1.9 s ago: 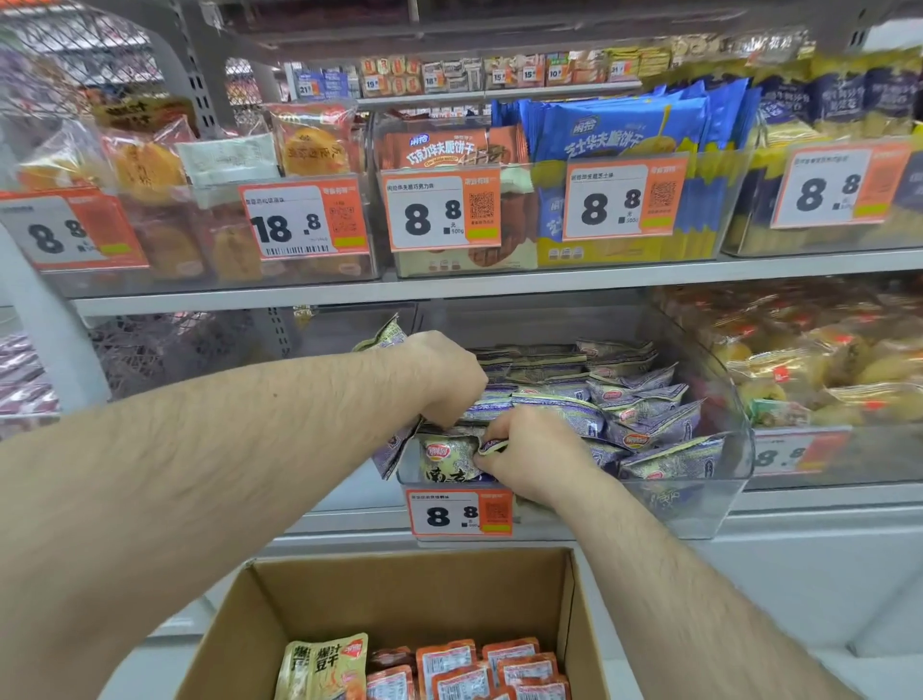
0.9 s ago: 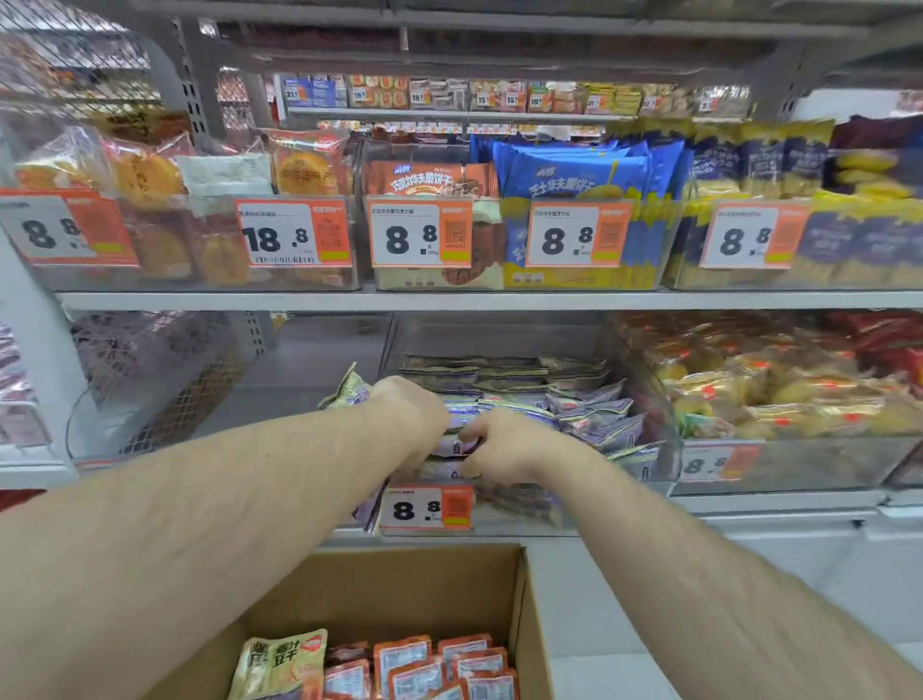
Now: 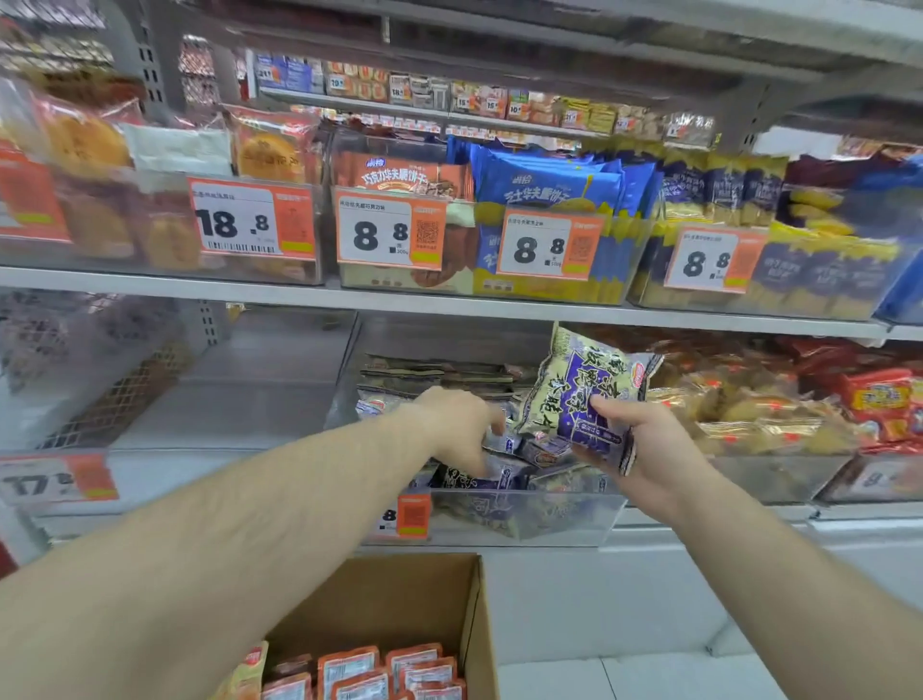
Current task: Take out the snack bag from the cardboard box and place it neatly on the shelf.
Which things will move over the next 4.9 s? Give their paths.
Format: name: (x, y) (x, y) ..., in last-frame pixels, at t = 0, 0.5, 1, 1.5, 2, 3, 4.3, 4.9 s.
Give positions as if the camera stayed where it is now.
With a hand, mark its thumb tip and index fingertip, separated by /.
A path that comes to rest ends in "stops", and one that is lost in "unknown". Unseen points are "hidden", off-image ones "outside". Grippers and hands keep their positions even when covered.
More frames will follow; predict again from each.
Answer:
purple and pale green snack bag: (587, 397) (580, 426) (516, 436) (476, 468) (469, 487) stops
purple and pale green snack bag: hidden hidden hidden hidden outside outside outside (293, 645)
purple and pale green snack bag: hidden hidden hidden hidden hidden outside outside (466, 558)
left hand: (487, 469)/(494, 435) (486, 465)/(473, 443) (469, 468)/(466, 442) (458, 434)/(461, 429) (459, 440)/(468, 432) (112, 677)/(126, 678) (139, 627)/(128, 637) (326, 544)/(321, 552)
right hand: (582, 407)/(572, 405) (579, 436)/(562, 428) (530, 455)/(522, 420) (492, 466)/(495, 448) (495, 467)/(495, 479) outside outside/(297, 666) (482, 576)/(484, 540)

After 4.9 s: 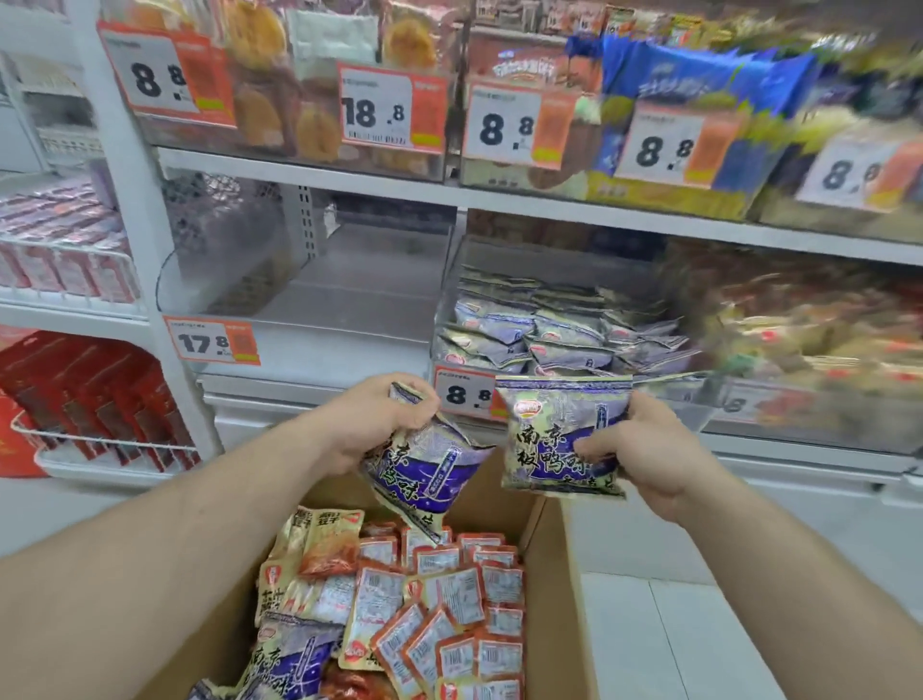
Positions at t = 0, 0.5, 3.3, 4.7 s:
purple and pale green snack bag: (425, 469) (540, 484) (590, 361) (591, 368)
purple and pale green snack bag: (562, 436) (672, 402) (743, 334) (658, 375)
left hand: (440, 410)/(437, 413) (554, 431)/(558, 436) (619, 363)/(609, 344) (615, 359)/(615, 347)
right hand: (575, 453)/(579, 424) (682, 420)/(708, 397) (746, 374)/(766, 330) (674, 379)/(685, 369)

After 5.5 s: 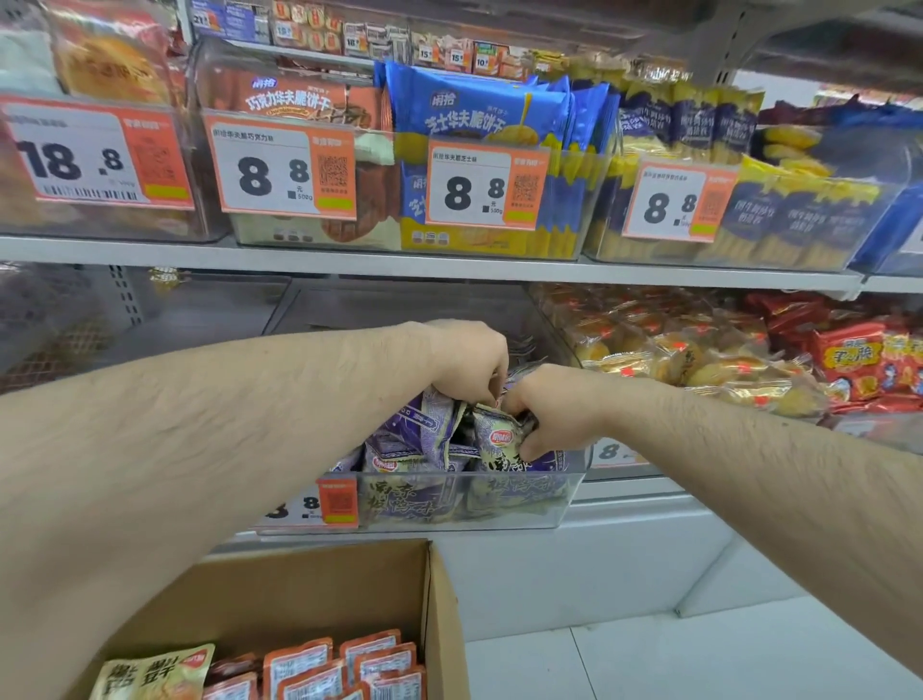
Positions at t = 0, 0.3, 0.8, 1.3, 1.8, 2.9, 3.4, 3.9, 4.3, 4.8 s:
purple and pale green snack bag: (418, 430) (366, 476) (396, 555) (394, 549) (349, 553) (268, 562) (263, 467) (347, 367) (332, 319) (338, 315)
purple and pale green snack bag: (505, 445) (503, 442) (529, 442) (509, 443) (527, 374) (290, 510) (273, 437) (351, 352) (334, 316) (339, 315)
left hand: (492, 395)/(493, 401) (450, 416)/(455, 420) (449, 457)/(453, 449) (456, 449)/(445, 414) (407, 428)/(397, 430) (290, 587)/(306, 442) (293, 463)/(281, 418) (274, 354)/(243, 323) (255, 405)/(268, 330) (254, 409)/(268, 329)
right hand: (520, 451)/(534, 430) (499, 459)/(511, 426) (532, 407)/(511, 411) (513, 479)/(508, 432) (508, 384)/(535, 361) (256, 517)/(285, 483) (197, 481)/(336, 391) (351, 338)/(341, 354) (317, 292)/(352, 292) (322, 313)/(381, 314)

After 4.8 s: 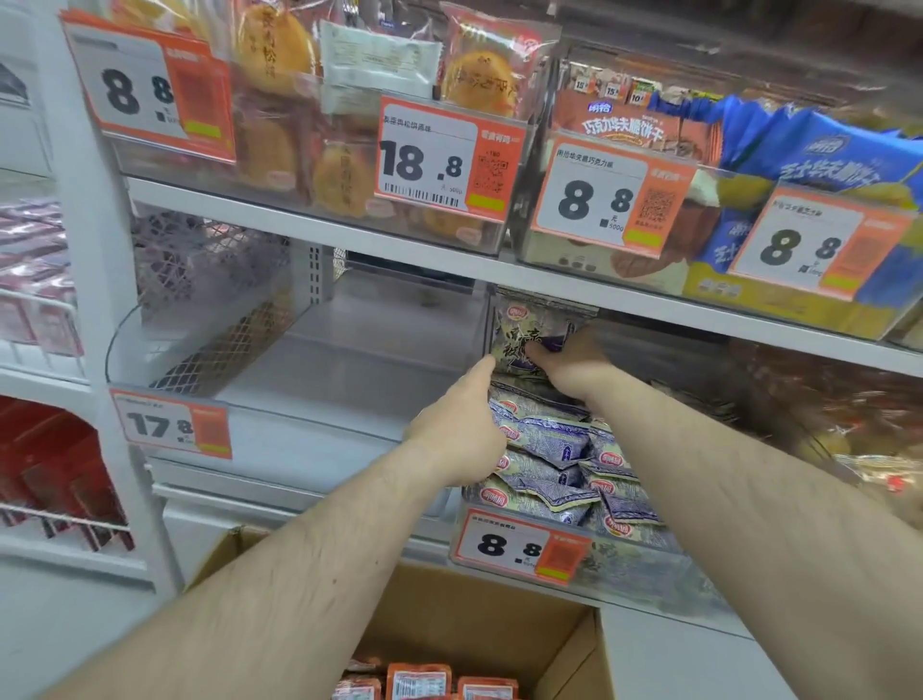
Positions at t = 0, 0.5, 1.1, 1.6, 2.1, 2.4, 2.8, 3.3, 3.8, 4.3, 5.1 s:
purple and pale green snack bag: hidden outside outside outside outside outside outside outside outside (520, 601) (543, 348)
purple and pale green snack bag: hidden hidden hidden outside outside outside outside outside outside (523, 609) (542, 356)
left hand: (477, 425)/(494, 345) (391, 525)/(407, 457) outside/(253, 691) (220, 680)/(215, 670) outside/(205, 653) outside/(194, 647) outside/(188, 660) (257, 665)/(269, 660) (391, 690)/(382, 582) (492, 442)/(490, 466) (484, 443)/(495, 397)
right hand: (526, 334)/(571, 345) (494, 409)/(509, 386) outside outside outside/(319, 678) outside outside outside/(343, 686) outside/(426, 603) (531, 581)/(512, 559) (529, 355)/(571, 350)

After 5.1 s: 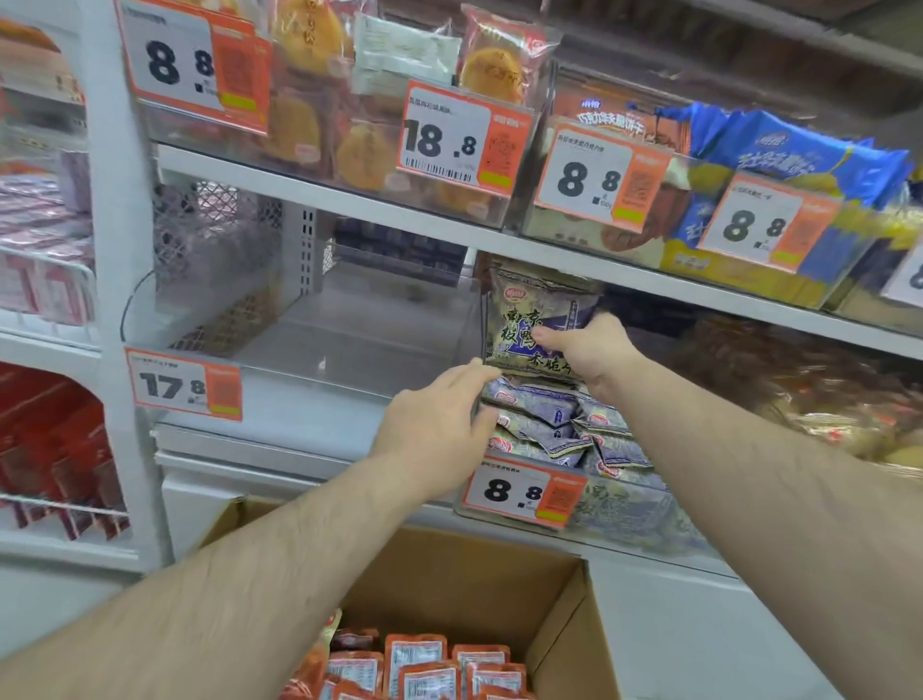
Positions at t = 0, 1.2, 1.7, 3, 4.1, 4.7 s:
purple and pale green snack bag: outside outside outside (225, 620) (377, 643) (691, 514)
purple and pale green snack bag: outside outside outside outside (383, 634) (700, 499)
left hand: (490, 397)/(498, 358) (264, 645)/(283, 607) (231, 659)/(243, 646) (220, 640)/(228, 562) (400, 670)/(394, 557) (656, 413)/(626, 440)
right hand: (524, 327)/(560, 326) outside outside outside (392, 673)/(493, 512) (681, 502)/(628, 493)

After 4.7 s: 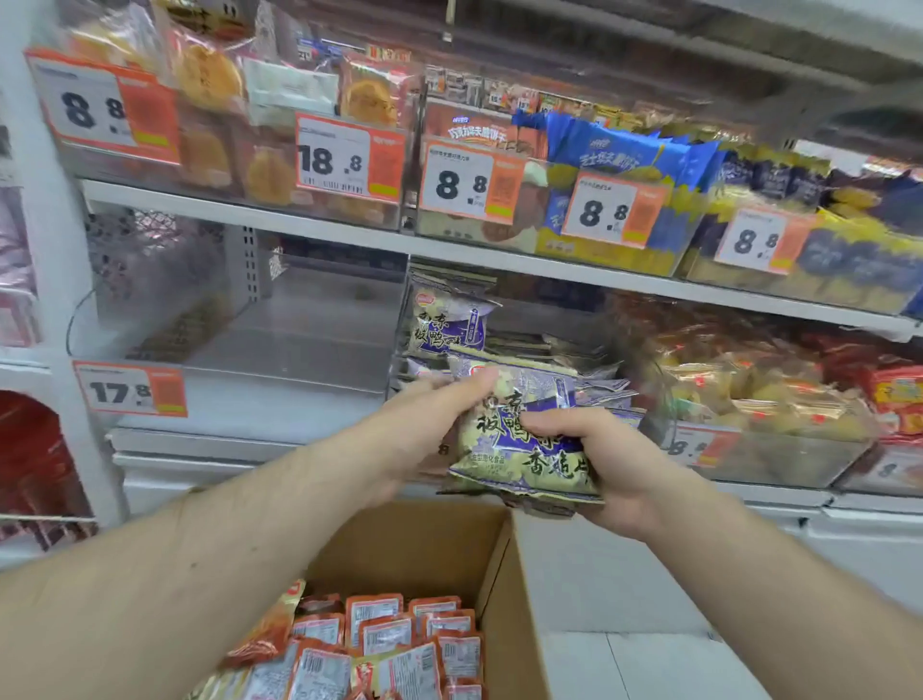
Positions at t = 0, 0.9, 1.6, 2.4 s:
purple and pale green snack bag: (522, 440) (519, 311) stops
purple and pale green snack bag: (525, 427) (519, 313) stops
left hand: (502, 369)/(492, 394) (397, 355)/(399, 312) (398, 356)/(411, 340) (413, 443)/(413, 399)
right hand: (517, 432)/(491, 434) (510, 306)/(535, 302) (504, 305)/(548, 321) (539, 450)/(558, 427)

